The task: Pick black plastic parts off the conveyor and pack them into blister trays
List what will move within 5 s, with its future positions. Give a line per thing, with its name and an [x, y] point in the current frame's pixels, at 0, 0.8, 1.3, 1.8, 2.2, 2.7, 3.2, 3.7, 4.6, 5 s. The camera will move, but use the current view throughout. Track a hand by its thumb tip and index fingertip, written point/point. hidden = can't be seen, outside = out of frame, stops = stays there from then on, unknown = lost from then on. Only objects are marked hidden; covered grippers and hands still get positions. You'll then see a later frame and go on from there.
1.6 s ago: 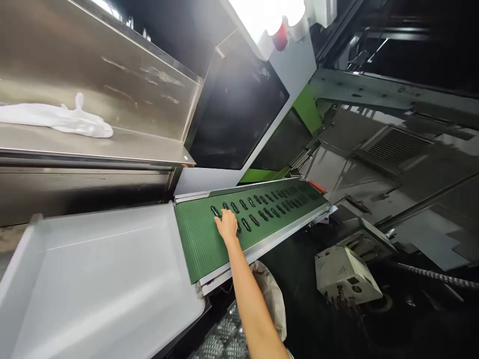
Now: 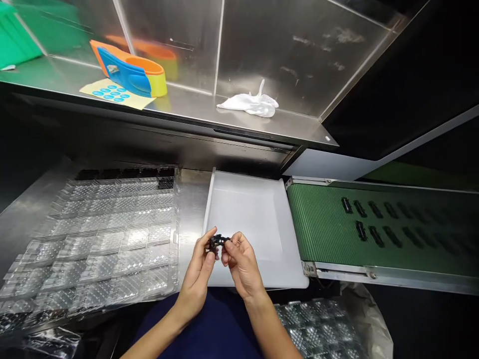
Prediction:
first stack of black plastic parts: [217, 242] [270, 265] [291, 275] [298, 274] [305, 270] [295, 258] [281, 249] [269, 269] [273, 248] [282, 237]
black plastic part: [361, 231] [361, 231] [361, 231] [361, 231] [361, 231] [365, 227] [328, 241] [277, 261] hidden hidden
right hand: [226, 239]/[235, 246] [270, 287]/[274, 252] [288, 296]/[306, 253] [295, 294]/[323, 255] [302, 290]/[333, 252] [354, 232]/[355, 228] [339, 243]/[332, 241] [276, 266]/[273, 249] [269, 267]/[273, 229] [313, 202]/[314, 197]

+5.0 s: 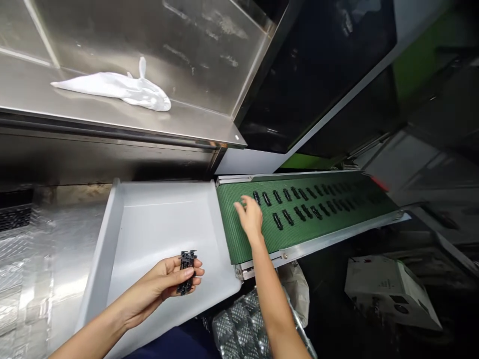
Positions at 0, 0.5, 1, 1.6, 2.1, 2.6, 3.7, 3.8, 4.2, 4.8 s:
first stack of black plastic parts: [186, 272] [170, 264] [153, 306] [150, 305] [163, 286] [155, 277] [160, 300] [163, 299] [168, 294] [158, 312]
black plastic part: [257, 197] [213, 231] [176, 289] hidden hidden hidden hidden hidden hidden hidden
black plastic part: [266, 198] [266, 198] [266, 198] [266, 198] [263, 200] [202, 241] hidden hidden hidden hidden
black plastic part: [278, 221] [278, 221] [278, 221] [278, 221] [278, 221] [278, 221] [278, 221] [278, 221] [274, 227] [185, 295]
left hand: [197, 269]/[201, 266] [180, 261]/[185, 252] [158, 303]/[172, 287] [158, 307]/[175, 283] [178, 283]/[184, 270] [171, 275]/[176, 260] [177, 301]/[185, 281] [180, 304]/[187, 285] [185, 289]/[190, 276] [179, 307]/[185, 297]
right hand: [233, 208]/[235, 201] [214, 232]/[216, 221] [158, 346]/[161, 288] [148, 348]/[154, 276] [256, 200]/[260, 196] [211, 240]/[207, 232] [159, 336]/[171, 269] [161, 340]/[171, 269] [269, 218]/[266, 216] [184, 306]/[176, 282]

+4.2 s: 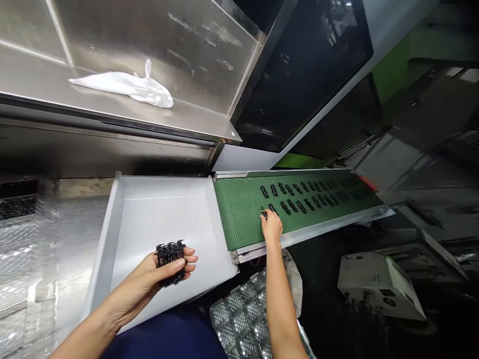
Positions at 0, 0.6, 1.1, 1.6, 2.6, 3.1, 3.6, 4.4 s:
first stack of black plastic parts: [171, 262] [158, 276] [161, 276] [164, 268] [172, 269] [182, 265] [190, 262] [148, 296]
black plastic part: [265, 214] [174, 266] hidden hidden hidden hidden hidden hidden
black plastic part: [264, 191] [264, 191] [264, 191] [264, 191] [264, 191] [250, 225] [226, 260] [166, 287]
left hand: [186, 257]/[190, 251] [181, 270]/[185, 264] [179, 270]/[186, 257] [185, 266]/[188, 255] [188, 268]/[190, 260] unknown
right hand: [261, 206]/[259, 205] [185, 270]/[178, 250] [175, 305]/[185, 237] [176, 300]/[181, 236] [226, 213]/[224, 206] [247, 219]/[240, 221] [207, 262]/[204, 249] [179, 305]/[187, 239]

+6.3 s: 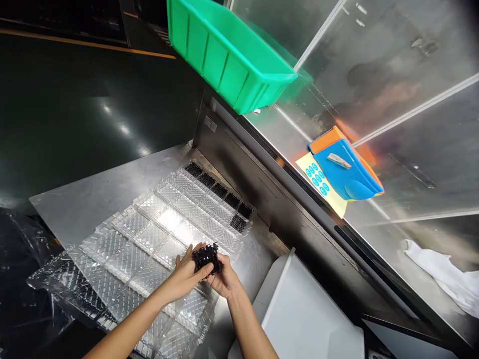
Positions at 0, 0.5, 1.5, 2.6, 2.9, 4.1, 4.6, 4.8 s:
first stack of black plastic parts: [207, 259] [225, 211] [230, 208] stops
left hand: [210, 263]/[209, 246] [198, 262]/[197, 246] [226, 358]/[201, 331] unknown

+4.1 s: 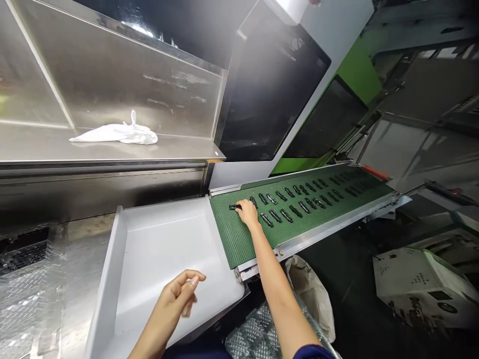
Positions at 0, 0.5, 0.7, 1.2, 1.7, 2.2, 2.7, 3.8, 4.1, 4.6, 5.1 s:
second stack of black plastic parts: [235, 206] [195, 273] [186, 262] [166, 274] [152, 302] [162, 300] [183, 293] [188, 293] [176, 296] [176, 292] [181, 289]
black plastic part: [253, 201] [253, 201] [252, 201] [189, 248] hidden hidden hidden hidden hidden hidden hidden
black plastic part: [266, 220] [266, 220] [266, 220] [266, 220] [266, 220] [266, 220] [266, 220] [197, 280] hidden hidden hidden
left hand: [202, 273]/[205, 275] [201, 253]/[210, 255] [190, 253]/[197, 248] [152, 266]/[165, 259] [135, 297]/[149, 283] [145, 293]/[163, 274] [181, 280]/[196, 277] [186, 293]/[195, 286] [167, 294]/[179, 283] [165, 283]/[179, 275] [184, 282]/[192, 278]
right hand: [234, 205]/[236, 202] [208, 259]/[203, 253] [240, 206]/[240, 203] [192, 247]/[193, 240] [134, 346]/[135, 289] [147, 337]/[148, 271] [179, 320]/[185, 255] [192, 285]/[186, 284] [161, 324]/[162, 273] [162, 320]/[163, 264] [248, 206]/[248, 203]

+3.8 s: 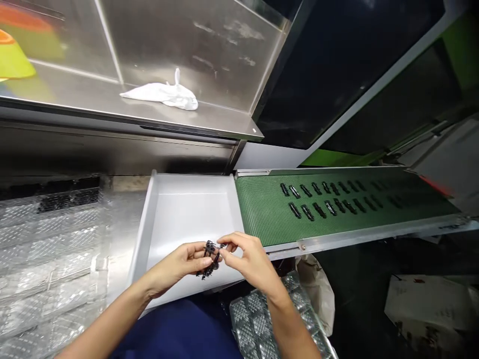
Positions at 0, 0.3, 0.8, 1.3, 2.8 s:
second stack of black plastic parts: [209, 258] [194, 257] [195, 252] [206, 250] [179, 264]
black plastic part: [284, 189] [284, 189] [284, 189] [284, 189] [198, 258]
left hand: [215, 259]/[222, 254] [199, 255]/[207, 248] [198, 245]/[208, 241] [213, 248]/[219, 246] [184, 263]/[195, 251]
right hand: [220, 253]/[215, 250] [192, 278]/[195, 236] [193, 276]/[197, 228] [278, 191]/[277, 189] [180, 300]/[188, 237]

